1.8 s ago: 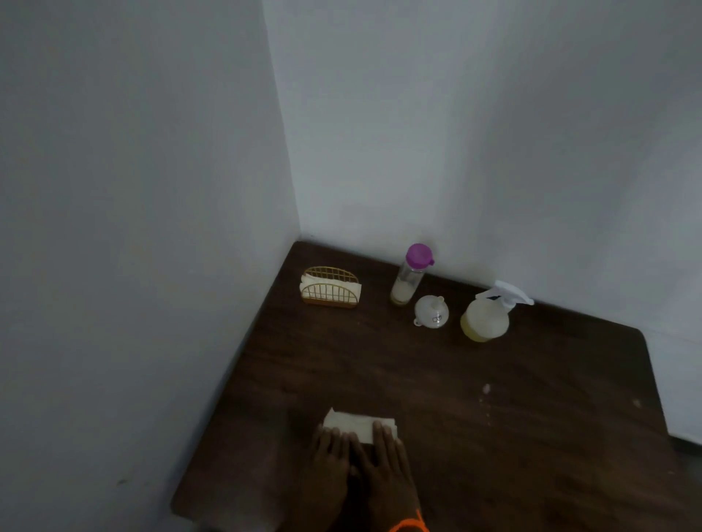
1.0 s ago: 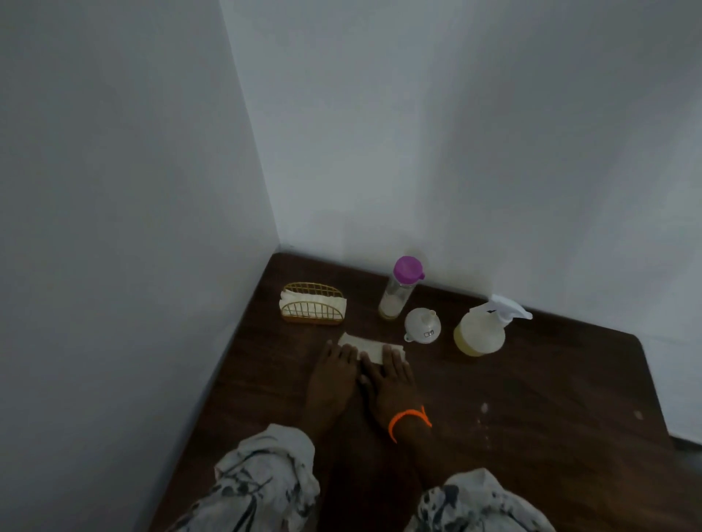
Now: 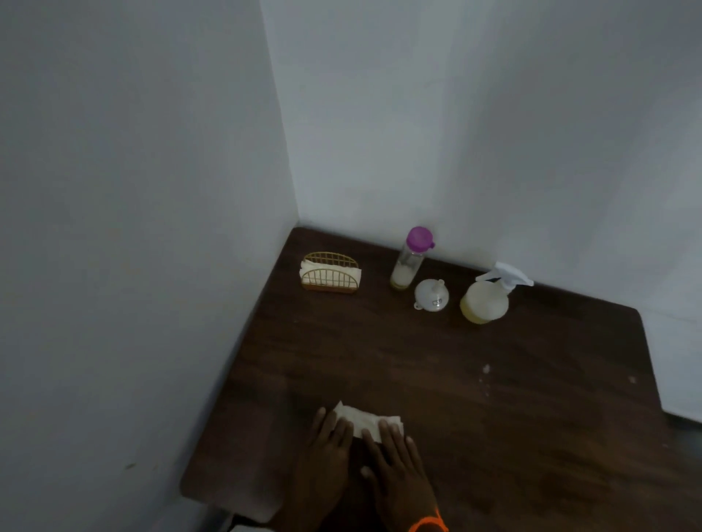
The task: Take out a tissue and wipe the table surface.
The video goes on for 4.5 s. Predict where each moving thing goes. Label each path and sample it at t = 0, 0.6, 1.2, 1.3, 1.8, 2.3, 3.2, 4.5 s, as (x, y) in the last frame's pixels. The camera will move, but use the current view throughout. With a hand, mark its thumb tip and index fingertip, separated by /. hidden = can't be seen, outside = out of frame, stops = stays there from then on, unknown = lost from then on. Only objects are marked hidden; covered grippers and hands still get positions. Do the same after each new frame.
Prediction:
folded white tissue: (367, 424) (403, 369) (411, 367) (411, 351) (402, 399) (477, 395) (433, 379) (511, 358)
left hand: (344, 467)/(340, 455) (383, 426)/(386, 396) (395, 391)/(398, 359) (392, 370)/(396, 342) (379, 437)/(380, 418) (456, 417)/(462, 385) (409, 426)/(412, 390) (490, 374)/(494, 349)
right hand: (368, 469)/(370, 435) (401, 397)/(404, 368) (409, 395)/(413, 366) (409, 376)/(414, 351) (401, 440)/(402, 410) (471, 428)/(474, 402) (438, 413)/(438, 384) (498, 381)/(511, 360)

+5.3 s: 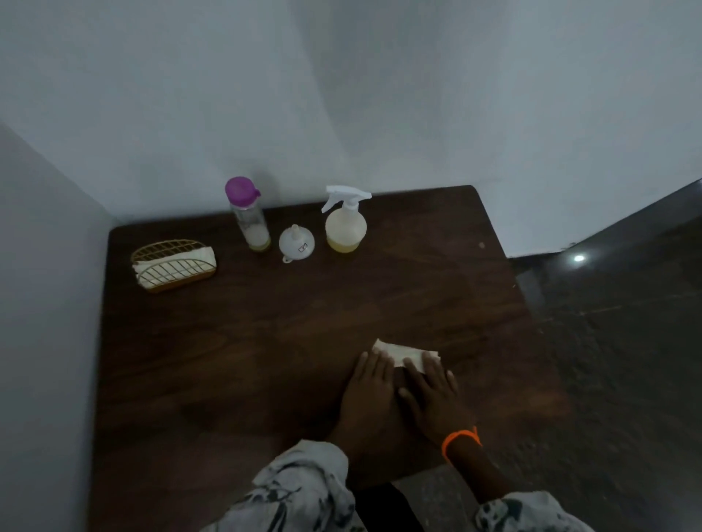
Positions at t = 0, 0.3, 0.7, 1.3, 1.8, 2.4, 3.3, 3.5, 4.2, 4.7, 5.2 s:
folded white tissue: (406, 358) (309, 343) (263, 347) (383, 299) (223, 352) (329, 423) (344, 390) (345, 430) (355, 429) (331, 392) (455, 299)
left hand: (406, 403)/(390, 357) (292, 384)/(290, 353) (254, 399)/(253, 373) (359, 318)/(361, 294) (194, 402)/(204, 375) (301, 476)/(305, 439) (323, 433)/(318, 416) (329, 491)/(327, 463) (361, 427)/(360, 432) (336, 394)/(335, 400) (454, 297)/(449, 299)
right hand: (404, 390)/(408, 358) (313, 381)/(313, 349) (275, 380)/(272, 349) (375, 327)/(385, 299) (236, 395)/(231, 360) (349, 467)/(339, 430) (366, 435)/(357, 404) (375, 472)/(363, 444) (362, 427)/(357, 420) (350, 412)/(339, 394) (463, 315)/(465, 300)

